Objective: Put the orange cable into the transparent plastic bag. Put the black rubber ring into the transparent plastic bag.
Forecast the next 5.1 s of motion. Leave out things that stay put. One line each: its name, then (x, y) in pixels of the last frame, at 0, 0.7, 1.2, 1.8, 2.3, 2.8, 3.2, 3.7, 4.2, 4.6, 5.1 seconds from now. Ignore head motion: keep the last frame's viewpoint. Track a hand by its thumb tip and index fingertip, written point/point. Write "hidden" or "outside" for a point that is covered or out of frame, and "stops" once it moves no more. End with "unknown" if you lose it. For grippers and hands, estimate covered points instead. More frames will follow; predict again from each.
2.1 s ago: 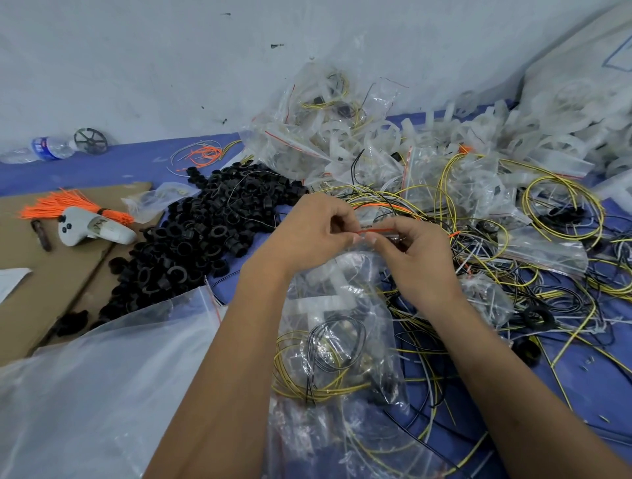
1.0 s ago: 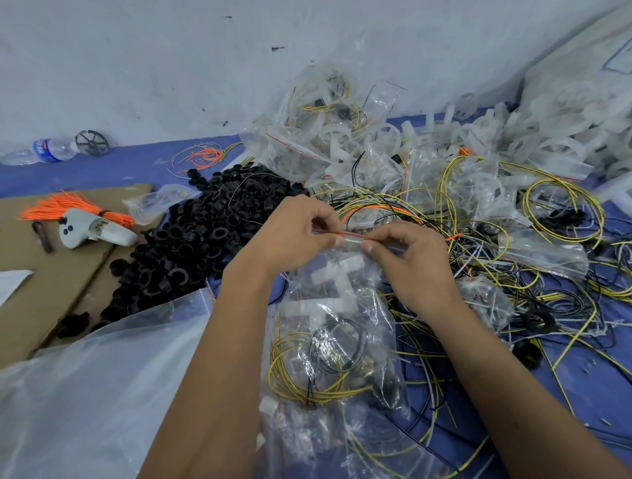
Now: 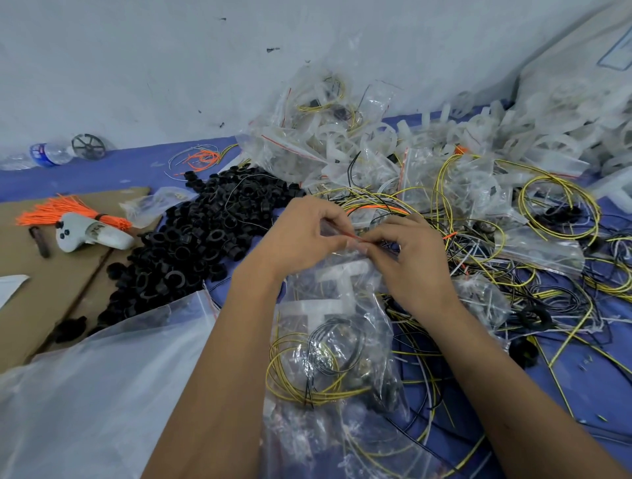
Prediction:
clear zip bag filled with cables and white parts: (332, 331) (330, 324) (331, 325) (330, 319) (338, 312) (335, 286) (315, 188) (319, 71) (314, 104) (333, 149) (333, 149)
clear zip bag with red seal: hidden hidden hidden hidden hidden hidden hidden hidden (275, 381) (273, 393) (298, 343)
left hand: (355, 245)/(350, 239) (352, 231)/(350, 225) (359, 234)/(356, 231) (343, 219)/(334, 223) (342, 257)/(345, 251) (333, 219)/(330, 245) (276, 164)/(288, 179) (313, 107)/(312, 96) (303, 168)/(300, 174) (295, 248)/(297, 250) (315, 211)/(278, 246)
right hand: (355, 244)/(359, 242) (360, 242)/(363, 241) (360, 239)/(361, 237) (358, 238)/(364, 242) (373, 222)/(380, 241) (412, 192)/(411, 241) (334, 223)/(348, 195) (327, 118)/(318, 72) (323, 148)/(323, 147) (274, 351)/(310, 335) (307, 247)/(313, 241)

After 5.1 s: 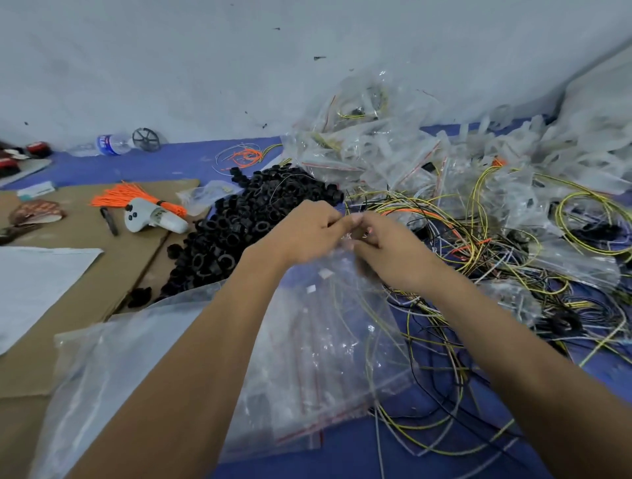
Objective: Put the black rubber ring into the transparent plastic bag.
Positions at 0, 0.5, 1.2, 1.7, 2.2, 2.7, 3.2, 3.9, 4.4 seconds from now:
clear zip bag with red seal: (331, 331) (328, 278) (332, 279) (313, 283) (313, 289) (314, 287) (312, 287) (317, 283) (309, 269)
left hand: (358, 211)/(322, 240) (255, 191)/(256, 218) (259, 223)/(253, 224) (368, 234)/(359, 258) (356, 248)/(367, 267) (366, 238)/(358, 261) (367, 228)/(359, 253) (319, 230)/(319, 261) (269, 233)/(270, 245)
right hand: (349, 244)/(355, 239) (389, 252)/(386, 241) (390, 256)/(403, 251) (389, 264)/(392, 243) (374, 267)/(389, 250) (387, 266)/(381, 259) (356, 305)/(359, 255) (362, 285)/(370, 242) (398, 223)/(396, 224)

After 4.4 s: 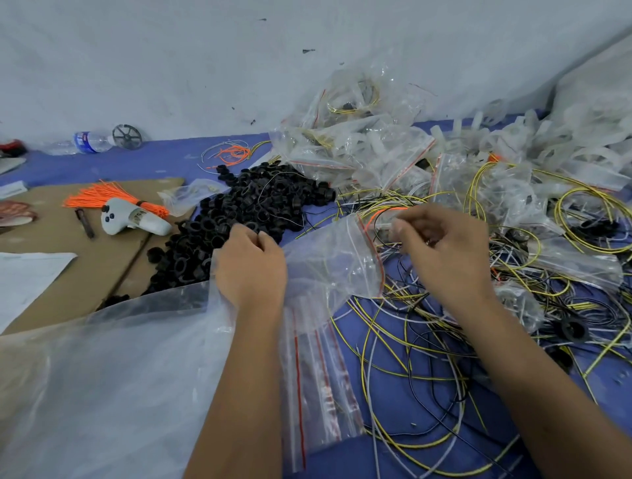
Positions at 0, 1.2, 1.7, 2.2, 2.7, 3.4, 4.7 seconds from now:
clear zip bag with red seal: (301, 272) (337, 272) (335, 271) (322, 272) (318, 275) (310, 255) (295, 285)
black rubber ring: hidden (401, 224) (361, 244) (391, 239) (396, 251) hidden (292, 290)
left hand: (258, 233)/(259, 247) (379, 242)/(365, 237) (357, 246)/(352, 241) (384, 231)/(374, 238) (384, 231)/(362, 250) (397, 241)/(390, 254) (355, 244)/(358, 257)
right hand: (395, 222)/(393, 223) (412, 220)/(414, 222) (409, 227)/(409, 225) (380, 247)/(377, 221) (383, 258)/(394, 247) (386, 277)/(376, 282) (455, 209)/(446, 213)

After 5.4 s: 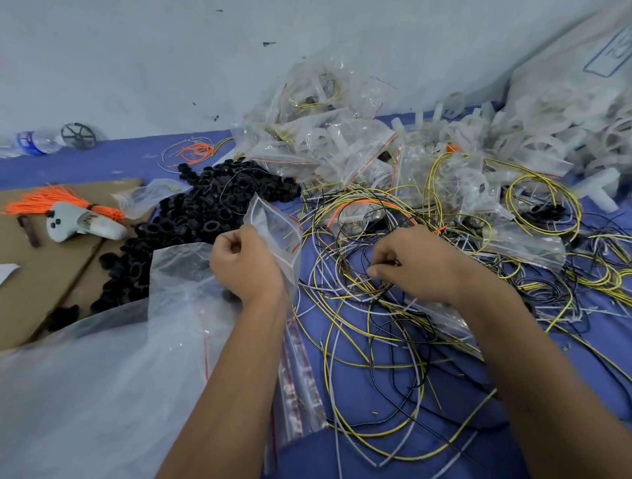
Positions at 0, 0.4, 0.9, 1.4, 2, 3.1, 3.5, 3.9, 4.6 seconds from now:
clear zip bag with red seal: (217, 286) (220, 285) (223, 282) (228, 285) (223, 288) (222, 293) (228, 291) (233, 283) (255, 260)
black rubber ring: (240, 292) (232, 294) (233, 293) (233, 291) (225, 296) (216, 304) (229, 298) (232, 297) hidden
small clear packet of parts: (357, 218) (357, 218) (357, 218) (348, 218) (336, 217) (414, 170) (316, 236) (323, 255) (255, 276)
bunch of orange, yellow and black cables: (365, 201) (365, 201) (363, 201) (340, 233) (352, 242) stops
left hand: (245, 230)/(253, 242) (253, 230)/(259, 243) (256, 231)/(263, 241) (271, 239)/(260, 228) (279, 248)/(246, 210) (286, 229)/(284, 229) (299, 229)/(299, 231) (305, 213)/(307, 219) (345, 220)/(349, 223)
right hand: (364, 269)/(375, 275) (338, 301)/(360, 287) (398, 204)/(400, 191) (354, 249)/(351, 241) (367, 206)/(348, 212) (429, 162)/(438, 164) (320, 232)/(316, 213) (321, 266)/(309, 250) (314, 259)/(305, 259)

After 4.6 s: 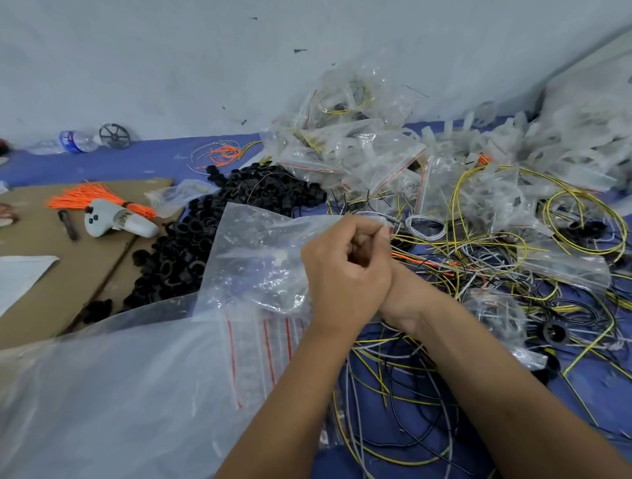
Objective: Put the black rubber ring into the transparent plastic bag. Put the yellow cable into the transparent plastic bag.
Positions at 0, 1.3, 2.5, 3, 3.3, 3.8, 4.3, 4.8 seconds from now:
clear zip bag with red seal: (284, 265) (283, 271) (279, 268) (292, 266) (284, 268) (262, 272) (250, 270) (252, 270)
small clear packet of parts: (286, 281) (266, 285) (259, 286) (272, 281) (264, 283) (241, 284) (227, 280) (227, 277)
small white cable coil: (427, 228) (421, 235) hidden (304, 276) (294, 276) hidden hidden hidden
bunch of orange, yellow and black cables: (387, 252) (387, 252) (387, 252) (387, 252) (387, 252) (387, 252) (377, 267) (383, 271)
left hand: (377, 229)/(382, 232) (340, 238)/(343, 244) (349, 222)/(348, 231) (380, 227)/(379, 235) (364, 228)/(364, 231) (314, 233)/(317, 240) (303, 229)/(307, 234) (308, 228)/(310, 233)
right hand: (341, 266)/(334, 266) (433, 223)/(427, 230) (358, 261)/(353, 268) (350, 261)/(341, 260) (398, 210)/(324, 237) (436, 216)/(420, 216) (393, 262)/(403, 247) (445, 219)/(433, 217)

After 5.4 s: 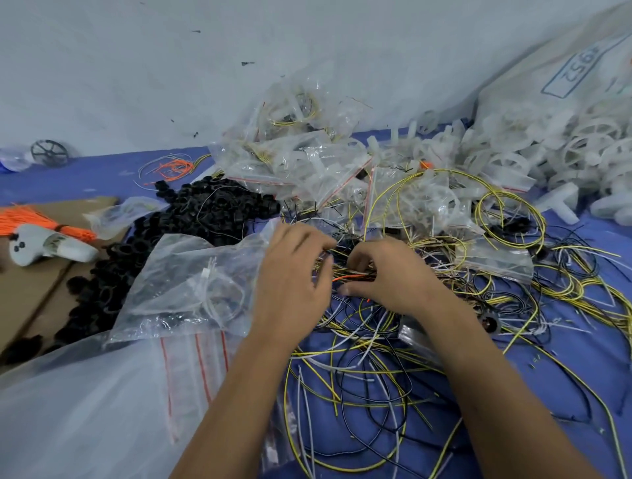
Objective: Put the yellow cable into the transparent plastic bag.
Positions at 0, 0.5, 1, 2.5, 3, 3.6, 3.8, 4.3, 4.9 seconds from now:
small black cable coil: (316, 232) (316, 232) (318, 236) (325, 253) (312, 236) (271, 217) (312, 229) (314, 231) (346, 228)
bunch of orange, yellow and black cables: (346, 278) (341, 283) (339, 293) (324, 290) stops
left hand: (325, 256)/(329, 246) (322, 269)/(316, 278) (324, 274)/(302, 291) (332, 261)/(322, 266) (288, 239)/(297, 249) (276, 231)/(287, 227) (308, 241)/(317, 246) (312, 248)/(313, 251) (285, 263)/(274, 263)
right hand: (336, 289)/(348, 269) (352, 253)/(370, 271) (353, 245)/(354, 238) (336, 247)/(335, 249) (341, 253)/(341, 249) (316, 249)/(314, 218) (319, 251)/(313, 231) (323, 248)/(315, 238) (352, 235)/(350, 238)

